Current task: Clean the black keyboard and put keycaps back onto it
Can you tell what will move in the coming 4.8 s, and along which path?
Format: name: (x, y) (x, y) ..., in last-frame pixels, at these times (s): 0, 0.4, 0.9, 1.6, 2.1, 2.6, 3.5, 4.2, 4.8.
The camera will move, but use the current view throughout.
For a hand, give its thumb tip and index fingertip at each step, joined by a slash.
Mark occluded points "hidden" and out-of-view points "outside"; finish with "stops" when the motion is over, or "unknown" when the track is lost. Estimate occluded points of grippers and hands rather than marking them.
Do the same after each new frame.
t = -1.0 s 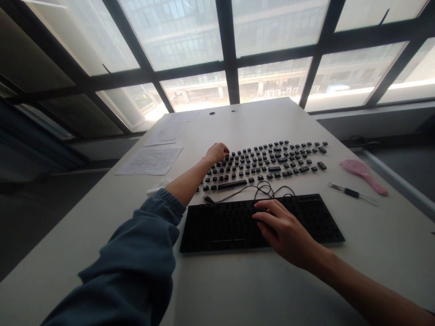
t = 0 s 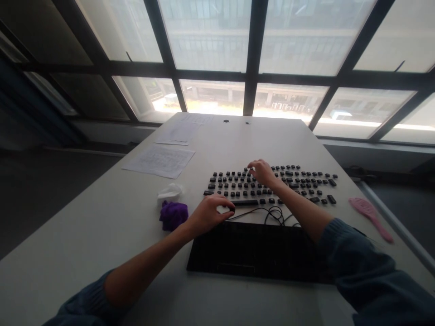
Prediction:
small black keycap: (232, 209) (229, 208) (233, 218) (230, 221) (230, 222) (229, 221) (230, 222) (227, 222) hidden
small black keycap: (246, 168) (246, 168) (243, 214) (239, 223) (239, 224) (237, 224) (237, 224) (235, 225) hidden
left hand: (233, 212)/(235, 209) (231, 212)/(234, 210) (233, 229)/(239, 216) (231, 228)/(238, 216) (232, 229)/(238, 218) (230, 228)/(237, 215) (231, 228)/(235, 224) (232, 229)/(235, 224) (234, 181)/(234, 177)
right hand: (251, 170)/(247, 169) (246, 168)/(244, 168) (245, 215)/(242, 213) (242, 228)/(234, 220) (242, 228)/(234, 220) (241, 229)/(235, 225) (240, 228)/(234, 224) (241, 230)/(234, 225) (266, 188)/(263, 185)

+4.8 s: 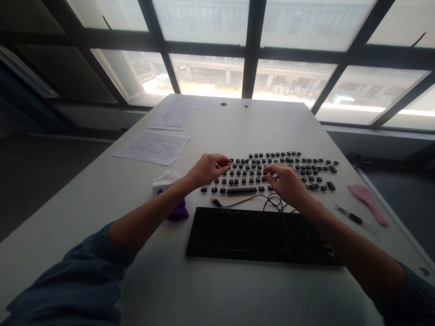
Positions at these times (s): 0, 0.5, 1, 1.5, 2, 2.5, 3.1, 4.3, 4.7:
small black keycap: (251, 156) (251, 156) (250, 154) (247, 169) (246, 207) (245, 208) (245, 210) hidden hidden
small black keycap: (256, 156) (256, 156) (255, 153) (263, 170) (252, 208) (252, 209) (252, 211) hidden hidden
left hand: (231, 169)/(232, 165) (249, 155)/(249, 152) (251, 156)/(251, 156) (244, 176)/(246, 173) (245, 213)/(247, 210) (244, 215)/(245, 212) (244, 216)/(244, 212) (243, 196)/(246, 191) (256, 155)/(256, 151)
right hand: (265, 176)/(262, 173) (260, 154)/(257, 152) (256, 153)/(253, 152) (263, 175)/(262, 170) (253, 213)/(246, 206) (252, 215)/(243, 206) (252, 216)/(242, 207) (263, 204)/(257, 192) (277, 156)/(274, 152)

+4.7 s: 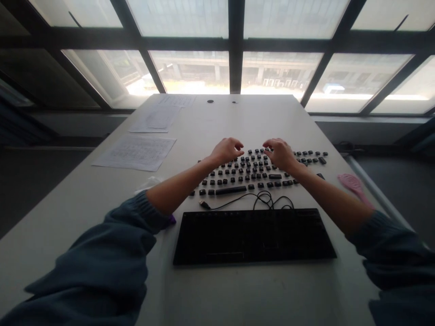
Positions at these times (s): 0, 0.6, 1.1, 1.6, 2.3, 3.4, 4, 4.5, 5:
small black keycap: (249, 151) (250, 152) (251, 152) (244, 202) (244, 213) hidden hidden hidden hidden
small black keycap: (257, 151) (255, 149) (262, 146) (258, 201) (252, 213) hidden hidden hidden hidden
small black keycap: (267, 150) (267, 150) (267, 150) (267, 150) (267, 150) (267, 150) (267, 150) (269, 144) (270, 141)
left hand: (244, 153)/(243, 149) (251, 154)/(250, 152) (253, 155)/(253, 153) (244, 207)/(246, 202) (244, 217)/(246, 214) (244, 211)/(245, 204) (234, 155)/(233, 155) (262, 151)/(259, 148) (261, 151)/(260, 150)
right hand: (265, 152)/(262, 149) (256, 150)/(253, 148) (260, 146)/(259, 144) (260, 203)/(256, 199) (257, 216)/(248, 211) (258, 215)/(246, 208) (288, 161)/(282, 157) (270, 150)/(266, 147) (268, 144)/(265, 142)

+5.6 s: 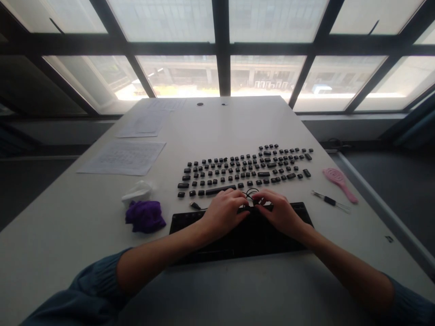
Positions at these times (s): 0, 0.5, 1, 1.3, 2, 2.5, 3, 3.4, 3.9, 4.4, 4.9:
right hand: (258, 205)/(252, 200) (256, 212)/(248, 206) (256, 212)/(248, 207) (256, 212)/(249, 208) (256, 212)/(248, 208) (257, 211)/(248, 206) (257, 212)/(248, 197) (257, 212)/(248, 198) (257, 212)/(247, 200) (256, 211)/(245, 200) (260, 201)/(252, 199)

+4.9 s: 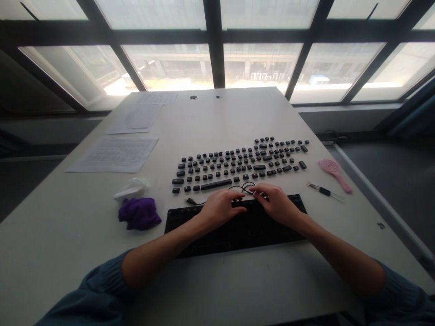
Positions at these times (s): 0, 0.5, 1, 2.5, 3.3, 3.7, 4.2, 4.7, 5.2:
small black keycap: (257, 140) (257, 140) (257, 140) (255, 195) (254, 200) stops
small black keycap: (262, 139) (262, 139) (262, 139) (263, 194) (260, 201) stops
left hand: (245, 209)/(245, 197) (219, 188)/(221, 185) (233, 147)/(233, 145) (256, 203)/(257, 199) stops
right hand: (255, 195)/(247, 192) (298, 174)/(296, 172) (269, 138)/(266, 135) (264, 194)/(261, 192) (264, 204)/(258, 201) stops

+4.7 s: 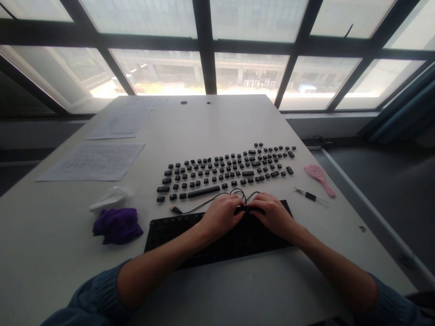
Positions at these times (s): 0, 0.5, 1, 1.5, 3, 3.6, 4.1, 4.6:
small black keycap: (256, 145) (256, 145) (256, 145) (256, 145) (254, 141) (254, 151) (254, 200) (253, 207)
small black keycap: (261, 145) (261, 145) (261, 145) (261, 145) (260, 141) (264, 142) (266, 199) (261, 206)
left hand: (243, 213)/(245, 209) (242, 213)/(244, 209) (242, 213)/(243, 215) (243, 213)/(242, 214) (256, 144)/(254, 141) (256, 153)/(254, 152) (256, 202)/(256, 199) (256, 210)/(256, 206)
right hand: (252, 211)/(247, 211) (253, 210)/(247, 208) (253, 210)/(246, 209) (252, 211)/(247, 207) (261, 145)/(258, 143) (263, 142)/(262, 141) (267, 199)/(263, 198) (263, 207)/(259, 207)

